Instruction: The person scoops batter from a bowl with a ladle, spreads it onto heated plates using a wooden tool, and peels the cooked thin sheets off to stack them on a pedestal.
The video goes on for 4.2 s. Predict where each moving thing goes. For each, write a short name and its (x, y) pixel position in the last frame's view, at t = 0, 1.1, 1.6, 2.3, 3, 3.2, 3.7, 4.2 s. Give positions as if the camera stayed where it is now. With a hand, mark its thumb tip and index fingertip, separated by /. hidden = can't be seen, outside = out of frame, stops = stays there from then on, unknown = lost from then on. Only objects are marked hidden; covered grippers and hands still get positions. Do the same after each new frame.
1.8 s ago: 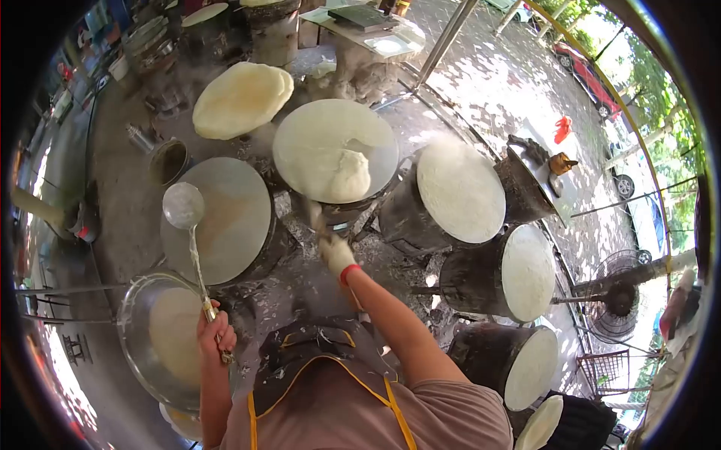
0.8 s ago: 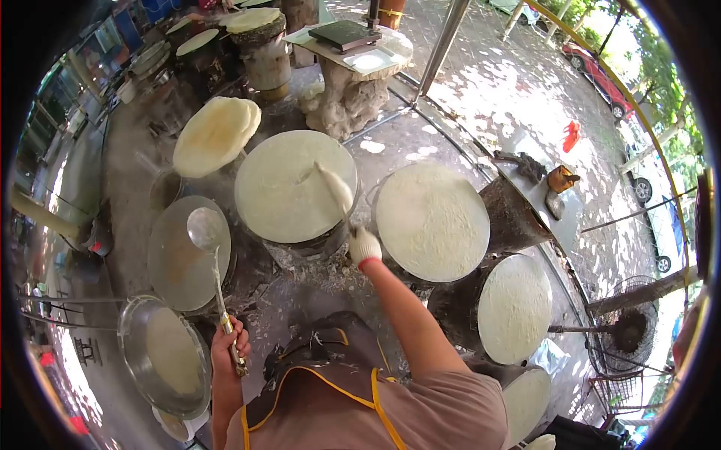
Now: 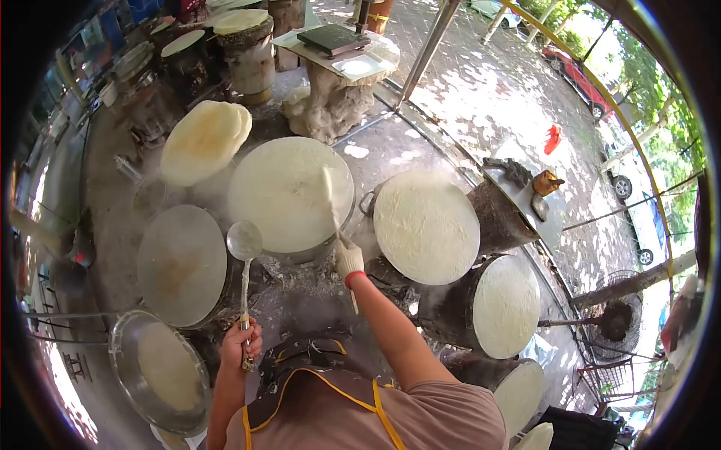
long-handled metal ladle: (246, 287) (260, 247) (191, 279) (166, 248) (136, 263) (133, 275) (132, 296) (118, 319)
long flat wooden batter spreader: (339, 234) (319, 247) (307, 253) (206, 267) (182, 262) (187, 266) (172, 266) (184, 238)
left hand: (248, 327)/(250, 321) (264, 270)/(265, 270) (209, 317)/(211, 317) (169, 280)/(161, 268) (138, 307)/(131, 287) (133, 313)/(128, 294) (137, 343)/(130, 323) (141, 356)/(132, 347)
right hand: (337, 238)/(338, 234) (330, 260)/(325, 253) (313, 266)/(311, 256) (205, 275)/(209, 269) (184, 270)/(190, 268) (187, 272)/(192, 264) (178, 270)/(182, 268) (184, 242)/(185, 239)

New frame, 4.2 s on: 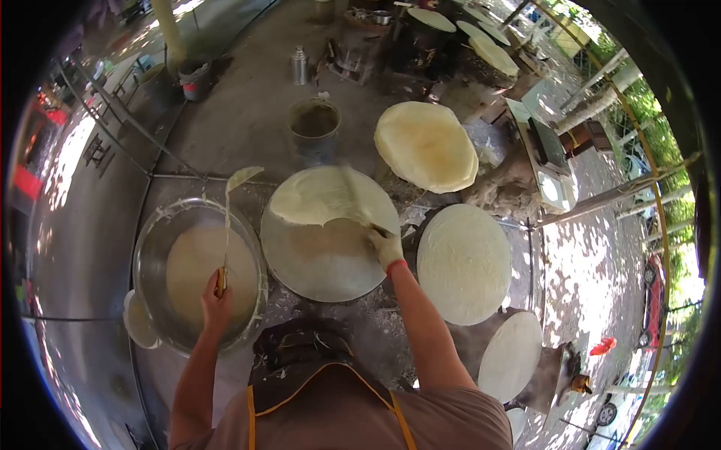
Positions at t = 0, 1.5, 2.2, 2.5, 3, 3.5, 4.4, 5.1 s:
long-handled metal ladle: (228, 228) (222, 334) (168, 335) (163, 337) (186, 353) (255, 371) (258, 345) (301, 357)
long flat wooden batter spreader: (372, 226) (402, 260) (279, 306) (278, 308) (300, 332) (366, 313) (382, 302) (375, 279)
left hand: (226, 288)/(221, 270) (249, 369)/(246, 363) (177, 373)/(179, 366) (170, 372)/(172, 367) (192, 387)/(194, 383) (261, 406)/(264, 401) (254, 384)/(257, 378) (301, 385)/(299, 389)
right hand: (371, 231)/(369, 226) (386, 256)/(385, 260) (270, 312)/(273, 309) (269, 318)/(277, 314) (297, 337)/(302, 335) (363, 326)/(366, 318) (377, 305)/(380, 295) (378, 286)/(374, 279)

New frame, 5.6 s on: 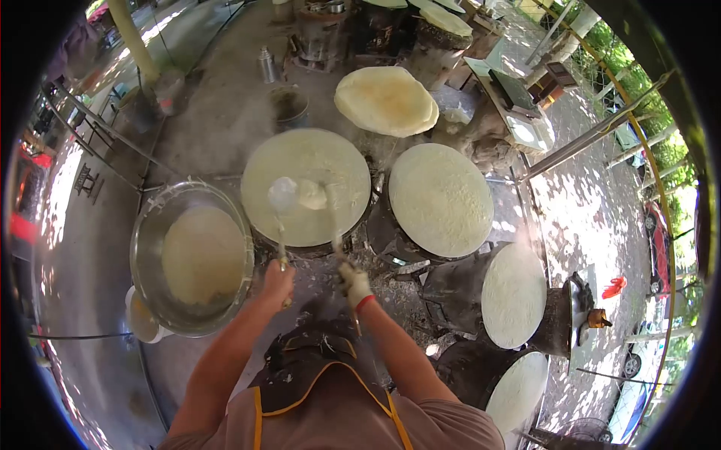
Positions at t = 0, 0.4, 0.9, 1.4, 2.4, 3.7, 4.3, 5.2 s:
long-handled metal ladle: (281, 231) (243, 229) (338, 331) outside outside outside outside outside
long flat wooden batter spreader: (340, 254) (333, 250) (433, 373) outside outside outside outside outside
left hand: (295, 268)/(291, 271) (239, 275)/(234, 285) (319, 361)/(315, 359) outside outside outside outside outside
right hand: (345, 260)/(342, 259) (328, 249)/(329, 239) (418, 385)/(422, 377) outside outside outside outside outside

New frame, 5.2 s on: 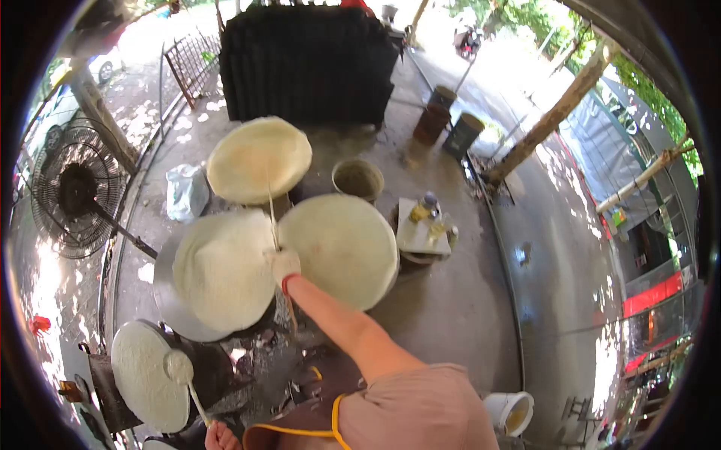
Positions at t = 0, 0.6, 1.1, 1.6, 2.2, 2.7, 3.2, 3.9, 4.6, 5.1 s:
long-handled metal ladle: (196, 400) (216, 377) (215, 388) (218, 389) (208, 350) (198, 349) (223, 393) outside outside outside
long flat wooden batter spreader: (278, 250) (395, 254) (396, 257) (333, 187) (267, 58) (255, 184) (225, 245) outside outside outside
thin round pancake sheet: (229, 270) (331, 254) (333, 253) (314, 222) (285, 111) (256, 159) stops
left hand: (213, 424)/(217, 437) (224, 404)/(227, 411) (228, 412)/(229, 427) (231, 414)/(234, 428) (227, 373)/(232, 382) (225, 376)/(226, 374) (255, 415)/(256, 412) outside outside outside
right hand: (267, 252)/(272, 250) (386, 259)/(395, 258) (384, 261)/(390, 264) (326, 214)/(325, 201) (279, 68)/(277, 66) (257, 178)/(259, 180) (236, 250)/(228, 239) (278, 374)/(283, 376) (253, 330)/(252, 332) (253, 334)/(251, 335)

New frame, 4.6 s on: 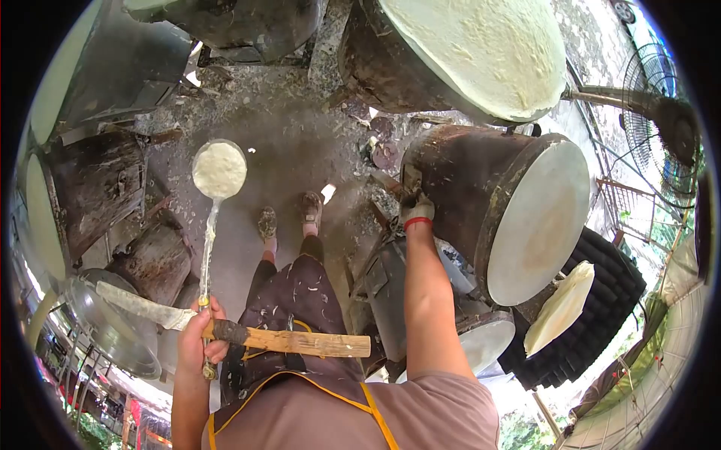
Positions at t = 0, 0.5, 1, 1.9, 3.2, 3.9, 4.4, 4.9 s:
long-handled metal ladle: (211, 236) (207, 233) (133, 300) (145, 372) (95, 416) (117, 427) hidden hidden
long flat wooden batter spreader: (229, 330) (227, 329) (179, 366) (118, 346) (94, 394) (105, 397) hidden hidden
left hand: (202, 311)/(212, 307) (201, 309)/(210, 304) (163, 355)/(172, 350) (162, 382)/(162, 379) (108, 422)/(111, 424) (121, 428)/(129, 433) unknown
right hand: (421, 191)/(420, 190) (419, 192)/(420, 190) (220, 330)/(206, 301) (117, 350)/(119, 341) (93, 397)/(93, 390) (107, 402)/(108, 395) unknown

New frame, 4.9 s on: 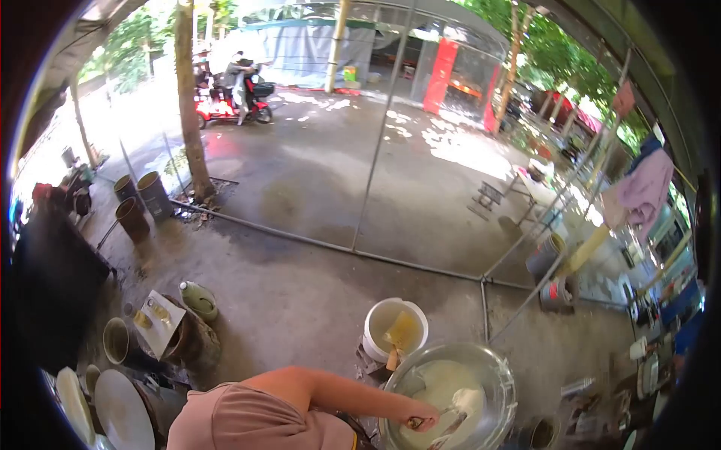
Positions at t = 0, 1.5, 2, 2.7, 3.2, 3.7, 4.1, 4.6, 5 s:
long-handled metal ladle: hidden outside (115, 445) (89, 409) (101, 405) (99, 425) (106, 438) outside hidden
long flat wooden batter spreader: hidden outside (113, 410) (132, 391) (129, 397) (123, 399) (124, 407) (117, 416) (113, 415)

